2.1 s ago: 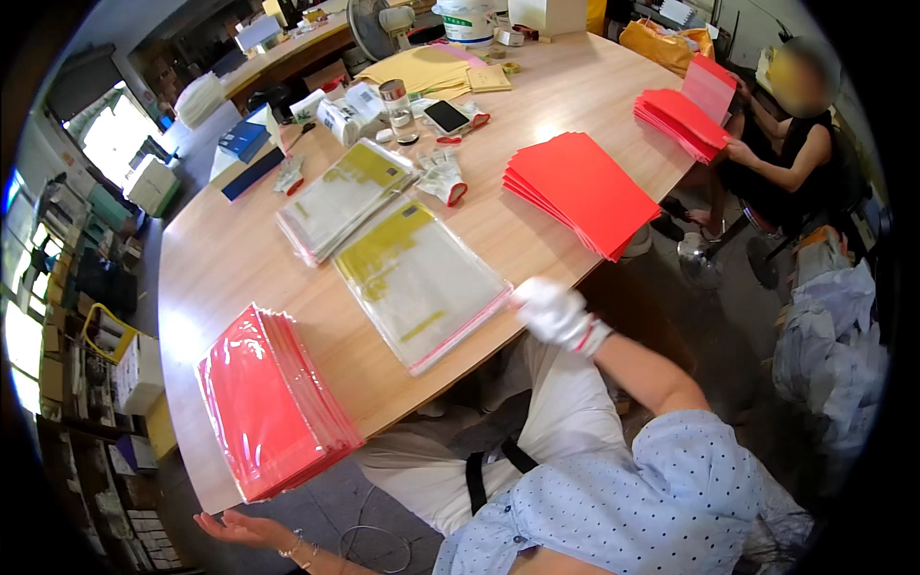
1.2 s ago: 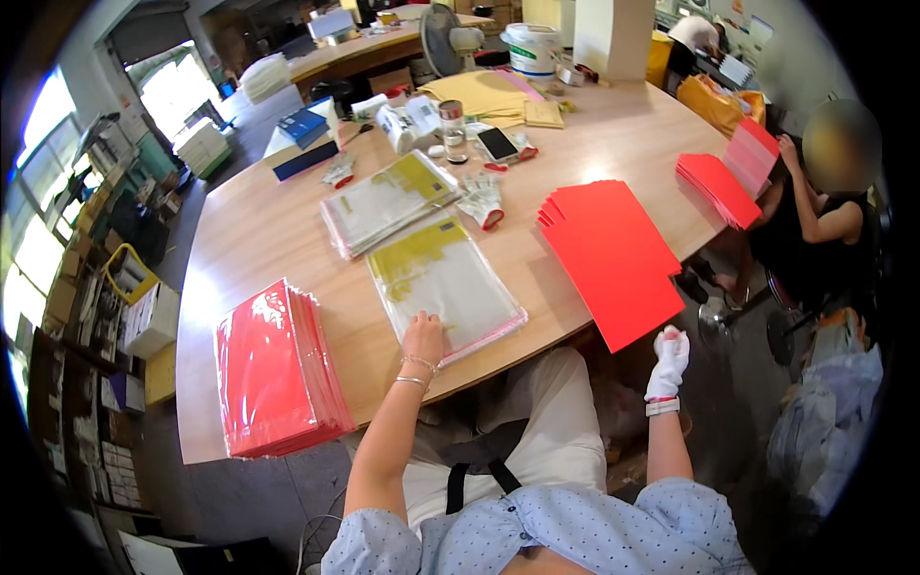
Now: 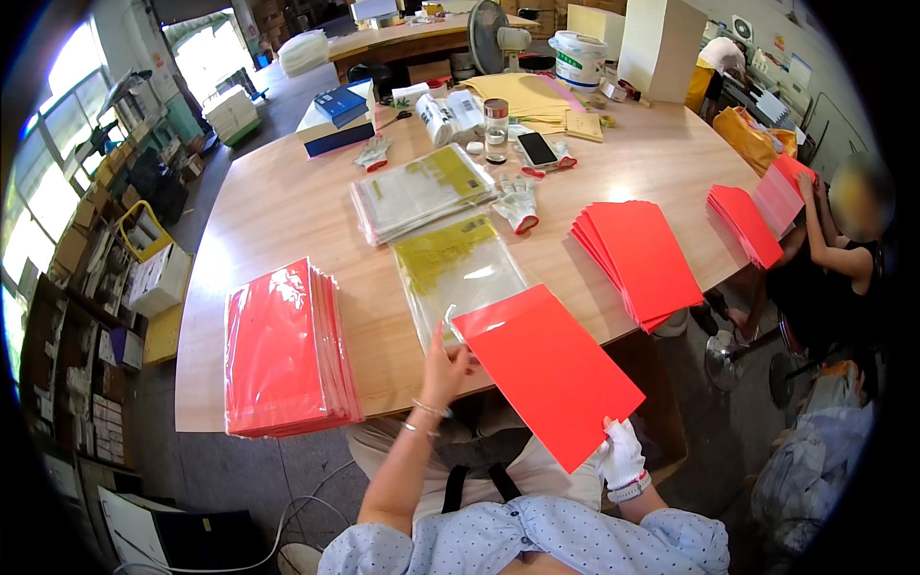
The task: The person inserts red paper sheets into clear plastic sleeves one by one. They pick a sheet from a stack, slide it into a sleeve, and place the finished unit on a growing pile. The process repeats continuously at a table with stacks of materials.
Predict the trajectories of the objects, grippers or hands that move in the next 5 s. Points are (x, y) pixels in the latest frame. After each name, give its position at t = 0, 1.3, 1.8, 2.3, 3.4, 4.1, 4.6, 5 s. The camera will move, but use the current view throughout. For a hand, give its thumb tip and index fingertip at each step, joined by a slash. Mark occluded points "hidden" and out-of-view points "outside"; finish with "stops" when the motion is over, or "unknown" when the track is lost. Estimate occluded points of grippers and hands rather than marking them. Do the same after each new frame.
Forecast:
red paper sheet: (549, 374) (498, 324) (499, 326) (501, 327) (285, 340) (274, 351) stops
clear plastic sleeve: (467, 280) (499, 327) (501, 328) (504, 327) (286, 340) (274, 351) stops
red paper sheet: (644, 259) (644, 259) (644, 259) (644, 259) (644, 259) (651, 254) (641, 292) (589, 346)
clear plastic sleeve: hidden (427, 273) (427, 273) (427, 273) (427, 273) (427, 273) (427, 273) (458, 284)
left hand: (465, 345)/(454, 323) (459, 411)/(477, 408) (455, 419)/(450, 407) (452, 397)/(446, 408) (224, 406)/(220, 393) (419, 386)/(418, 373) (453, 331)/(454, 326) (451, 324)/(454, 319)
right hand: (610, 417)/(604, 410) (505, 413)/(505, 408) (610, 400)/(614, 381) (566, 363)/(572, 365) (331, 394)/(321, 387) (647, 305)/(650, 299) (678, 355)/(668, 354) (664, 378)/(657, 359)

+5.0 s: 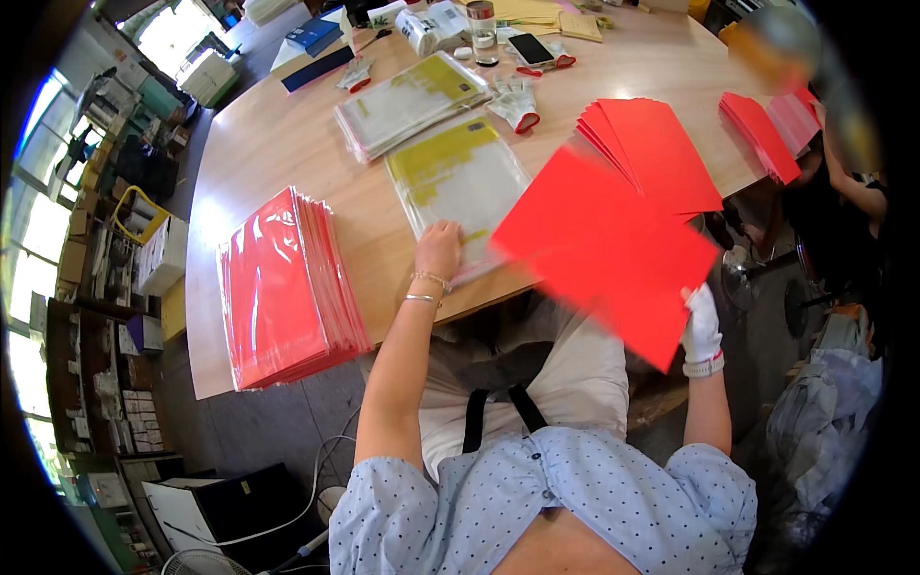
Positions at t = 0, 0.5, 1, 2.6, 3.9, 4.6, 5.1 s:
red paper sheet: (607, 252) (559, 283) (557, 283) (496, 241) (289, 244) (269, 293) (269, 293)
clear plastic sleeve: (460, 194) (466, 186) (465, 191) (496, 244) (289, 244) (269, 293) (269, 293)
red paper sheet: (661, 151) (661, 151) (661, 151) (661, 151) (661, 151) (661, 151) (670, 177)
left hand: (455, 236)/(459, 230) (445, 237)/(446, 241) (504, 270)/(480, 247) (464, 344)/(470, 339) (258, 354)/(251, 337) (365, 343)/(357, 324) (530, 242)/(524, 236)
right hand: (689, 289)/(681, 268) (639, 323)/(627, 309) (624, 333)/(617, 324) (671, 330)/(672, 328) (400, 306)/(386, 290) (633, 225)/(634, 205) (661, 239)/(667, 235)

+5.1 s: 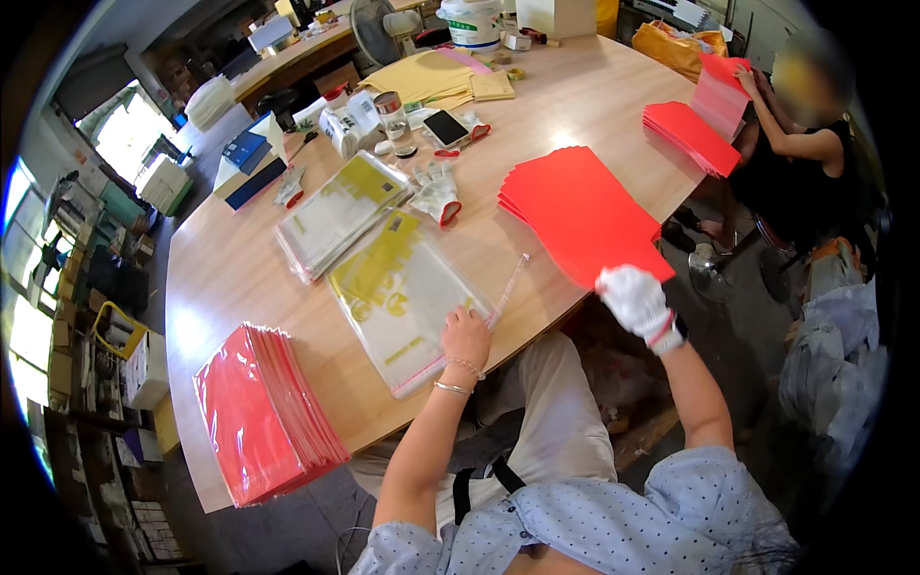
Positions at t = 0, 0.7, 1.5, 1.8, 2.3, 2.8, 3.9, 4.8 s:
red paper sheet: (601, 227) (542, 360) (515, 375) (511, 389) (457, 321) (453, 327) (455, 321) (420, 292)
clear plastic sleeve: (408, 302) (404, 300) (402, 308) (428, 306) (452, 327) (451, 333) (455, 321) (419, 294)
left hand: (480, 325)/(473, 320) (412, 344)/(412, 340) (444, 372)/(417, 355) (504, 392)/(502, 378) (484, 413)/(478, 399) (444, 417)/(461, 412) (421, 402)/(413, 400) (392, 339)/(392, 334)
right hand: (603, 294)/(608, 288) (632, 362)/(622, 355) (590, 403)/(581, 406) (582, 422)/(572, 422) (515, 383)/(510, 387) (485, 427)/(484, 421) (544, 326)/(555, 324) (504, 316)/(494, 303)

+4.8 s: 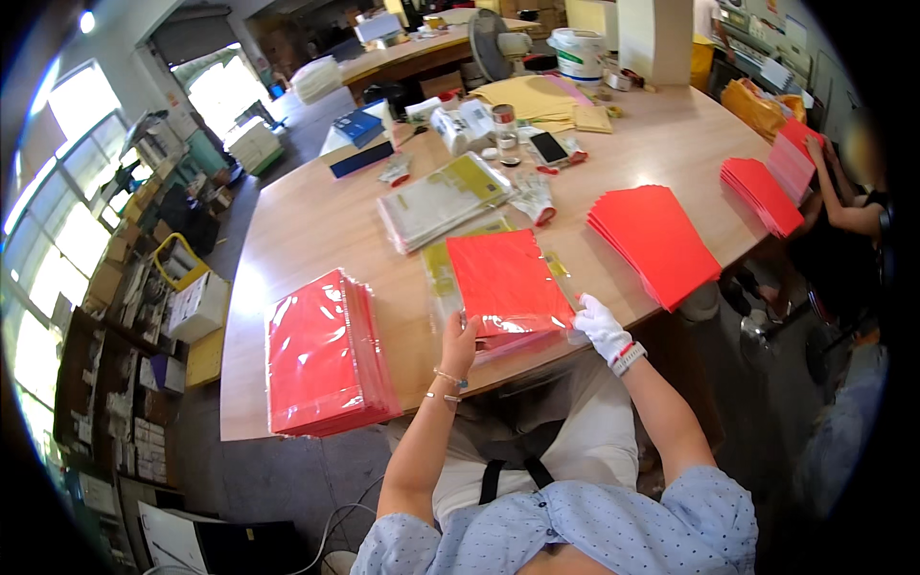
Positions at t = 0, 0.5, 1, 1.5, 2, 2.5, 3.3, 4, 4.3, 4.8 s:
red paper sheet: (506, 283) (303, 352) (315, 354) stops
clear plastic sleeve: (506, 283) (303, 352) (315, 354) stops
red paper sheet: (664, 244) (664, 244) (664, 244) (664, 242) (659, 282) (636, 340) (591, 381) (533, 318) stops
clear plastic sleeve: (443, 280) (443, 280) (443, 280) (504, 288) (495, 291) (488, 285) (513, 288) (531, 319) stops
left hand: (475, 315)/(475, 311) (265, 419)/(260, 405) (398, 417)/(393, 401) (512, 344)/(504, 322) (516, 351)/(517, 343) (512, 343)/(512, 338) (509, 360)/(505, 344) (558, 402)/(559, 392) (515, 407)/(530, 403) (500, 407)/(518, 408)
right hand: (574, 319)/(567, 307) (350, 402)/(348, 394) (570, 353)/(563, 349) (670, 313)/(674, 298) (680, 351)/(691, 341) (705, 361)/(700, 342) (655, 415)/(648, 411) (588, 369)/(577, 370) (541, 405)/(543, 401) (743, 348)/(747, 351)

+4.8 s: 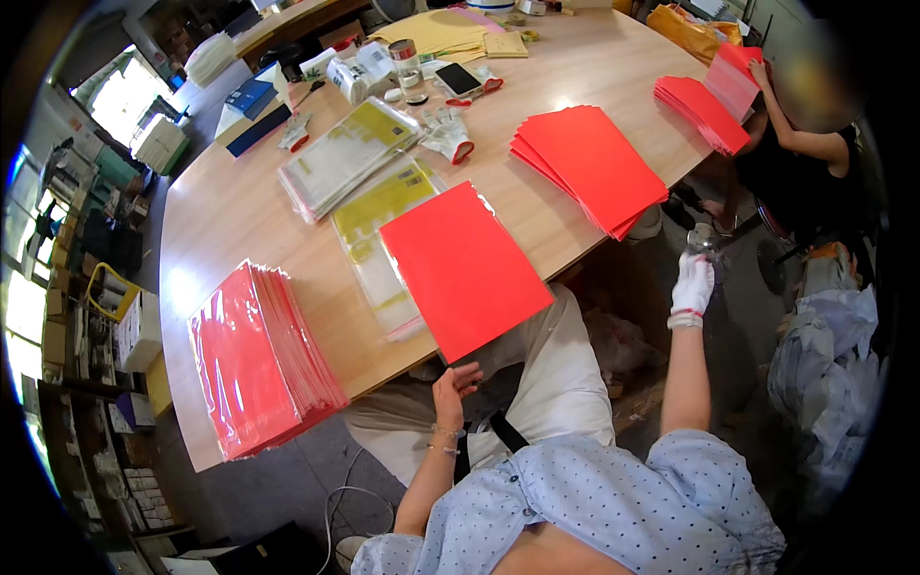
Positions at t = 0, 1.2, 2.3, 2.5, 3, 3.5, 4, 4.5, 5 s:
red paper sheet: (464, 270) (459, 278) (243, 359) stops
clear plastic sleeve: (464, 273) (459, 278) (243, 359) stops
red paper sheet: (598, 165) (598, 165) (598, 165) (597, 159) (606, 203) (577, 244) (515, 313) (519, 317) (464, 269)
clear plastic sleeve: (371, 244) (371, 244) (371, 244) (371, 244) (371, 244) (410, 239) (403, 236) (413, 238) (463, 271)
left hand: (449, 369)/(469, 365) (432, 349)/(431, 349) (347, 416)/(337, 401) (400, 329)/(376, 310) (425, 305)/(423, 290) (422, 287)/(413, 286) (424, 298)/(408, 288) (455, 318)/(445, 303) (511, 354)/(516, 349)
right hand: (700, 271)/(705, 274) (536, 315)/(531, 295) (585, 244)/(583, 224) (609, 227)/(609, 210) (633, 278)/(642, 266) (655, 281)/(645, 260) (602, 336)/(588, 324) (597, 352)/(587, 345) (534, 320)/(527, 321)

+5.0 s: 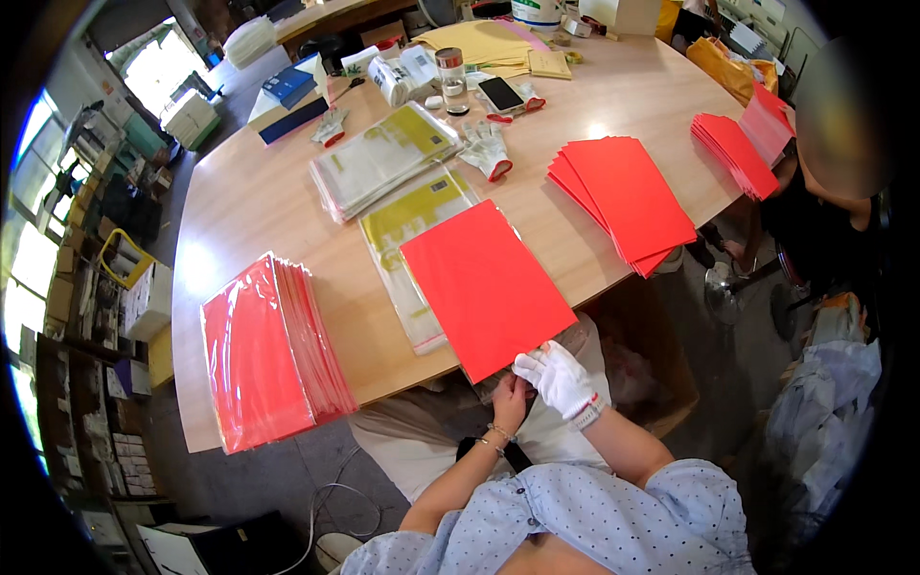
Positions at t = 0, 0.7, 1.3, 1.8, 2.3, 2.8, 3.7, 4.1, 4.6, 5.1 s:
red paper sheet: (487, 289) (483, 291) (480, 290) (487, 290) (486, 293) (483, 293) (268, 354) (256, 358) stops
clear plastic sleeve: (487, 292) (491, 301) (489, 294) (495, 293) (499, 290) (489, 292) (268, 355) (256, 358) stops
red paper sheet: (630, 196) (630, 196) (630, 196) (630, 196) (630, 196) (630, 196) (630, 196) (634, 195) (642, 232) (623, 260)
clear plastic sleeve: (397, 252) (397, 252) (397, 252) (397, 252) (397, 252) (397, 252) (397, 252) (397, 252) (397, 252) (439, 254)
left hand: (524, 377)/(529, 371) (457, 385)/(474, 383) (457, 388)/(473, 389) (460, 389)/(475, 388) (461, 391)/(454, 391) (443, 373)/(447, 374) (223, 432)/(216, 419) (263, 467)/(249, 452) (431, 324)/(427, 306) (420, 292)/(419, 296)
right hand: (552, 347)/(544, 346) (478, 396)/(481, 391) (559, 378)/(564, 371) (669, 347)/(670, 342) (569, 339)/(569, 333) (557, 324)/(558, 317) (353, 389)/(341, 381) (630, 263)/(633, 238) (636, 314)/(640, 305) (672, 301)/(666, 288)

